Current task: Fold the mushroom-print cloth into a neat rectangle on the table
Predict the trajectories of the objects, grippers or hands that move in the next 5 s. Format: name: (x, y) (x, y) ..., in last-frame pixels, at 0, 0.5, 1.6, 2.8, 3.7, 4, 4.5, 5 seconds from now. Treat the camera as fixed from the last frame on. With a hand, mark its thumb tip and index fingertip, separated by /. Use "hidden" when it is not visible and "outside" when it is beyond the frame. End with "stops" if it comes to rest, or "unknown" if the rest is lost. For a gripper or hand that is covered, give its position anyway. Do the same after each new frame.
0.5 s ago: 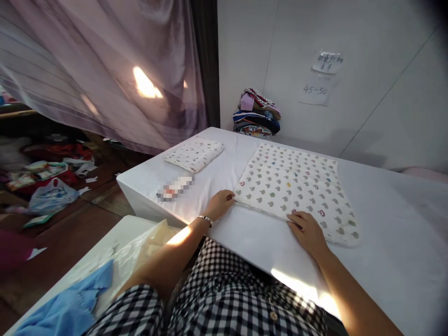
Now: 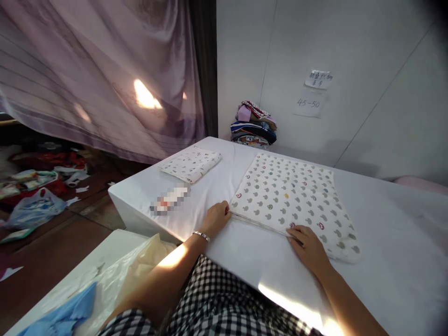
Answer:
mushroom-print cloth: (293, 197) (292, 195) (286, 190) (285, 192) stops
left hand: (227, 213)/(228, 213) (225, 211)/(229, 209) (247, 215)/(248, 214) stops
right hand: (291, 237)/(286, 232) (290, 236)/(283, 232) (379, 267)/(372, 262) (353, 239)/(366, 250) (351, 242)/(364, 250) (349, 235)/(362, 243) (348, 242)/(357, 248) (348, 245)/(355, 248)

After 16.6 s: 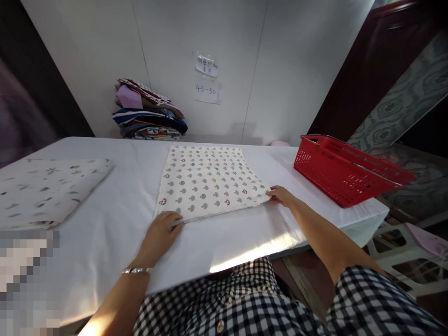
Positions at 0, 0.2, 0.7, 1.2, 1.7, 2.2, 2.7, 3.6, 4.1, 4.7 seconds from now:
mushroom-print cloth: (209, 180) (211, 180) (215, 181) (219, 184) (219, 182) (219, 186) stops
left hand: (181, 222)/(182, 219) (180, 223)/(181, 219) (175, 227)/(184, 219) (206, 224)/(209, 215) (222, 212)/(229, 208) (220, 220)/(229, 211) (224, 222)/(227, 215) (229, 225)/(229, 221) (228, 221)/(228, 221) (218, 222)/(219, 221)
right hand: (264, 194)/(268, 191) (264, 195)/(267, 191) (267, 198)/(266, 195) (270, 200)/(270, 197) (272, 196)/(272, 193) (271, 209)/(266, 205) (244, 220)/(238, 217) (244, 222)/(237, 221) (243, 219)/(237, 219) (245, 217)/(237, 217)

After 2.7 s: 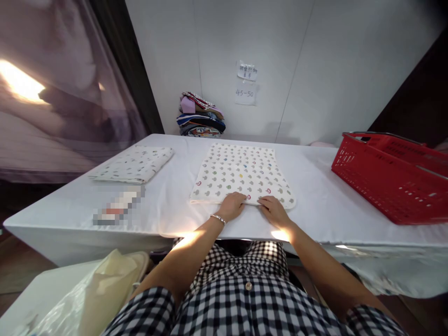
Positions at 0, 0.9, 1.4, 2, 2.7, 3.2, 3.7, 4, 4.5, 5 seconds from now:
mushroom-print cloth: (243, 175) (243, 175) (242, 174) (243, 174) (241, 172) (242, 171) (240, 172) (241, 172) (240, 180) (239, 183)
left hand: (243, 204)/(247, 199) (247, 206)/(248, 205) (246, 203)/(247, 204) (238, 202)/(239, 203) (237, 202)/(239, 203) (230, 205)/(238, 202) (221, 202)/(231, 200) (210, 197)/(221, 196) (198, 208)/(213, 205) (193, 213)/(205, 207)
right hand: (261, 206)/(256, 203) (261, 208)/(255, 206) (261, 205)/(255, 205) (262, 204)/(256, 203) (261, 203)/(256, 205) (265, 209)/(256, 205) (266, 207)/(256, 202) (272, 204)/(261, 198) (285, 216)/(272, 212) (287, 219)/(271, 210)

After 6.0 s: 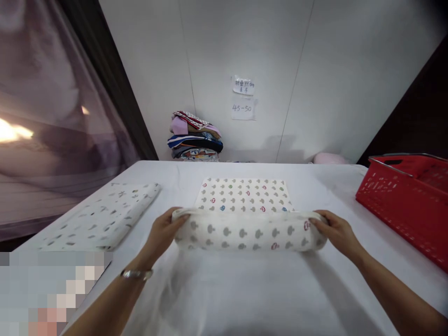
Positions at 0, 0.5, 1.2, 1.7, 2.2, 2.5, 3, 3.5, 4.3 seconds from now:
mushroom-print cloth: (247, 215) (246, 201) (243, 202) (242, 201) (242, 202) (242, 200) (243, 200) (245, 200) (253, 199)
left hand: (189, 216)/(188, 215) (209, 176)/(208, 177) (209, 178)/(207, 180) (219, 186)/(216, 179) stops
right hand: (312, 220)/(310, 216) (280, 178)/(281, 180) (273, 179)/(275, 181) (262, 187)/(263, 179) (264, 186)/(266, 180) (266, 190)/(267, 185) (293, 199)/(294, 198) (295, 207)/(296, 205) (244, 212)/(244, 202)

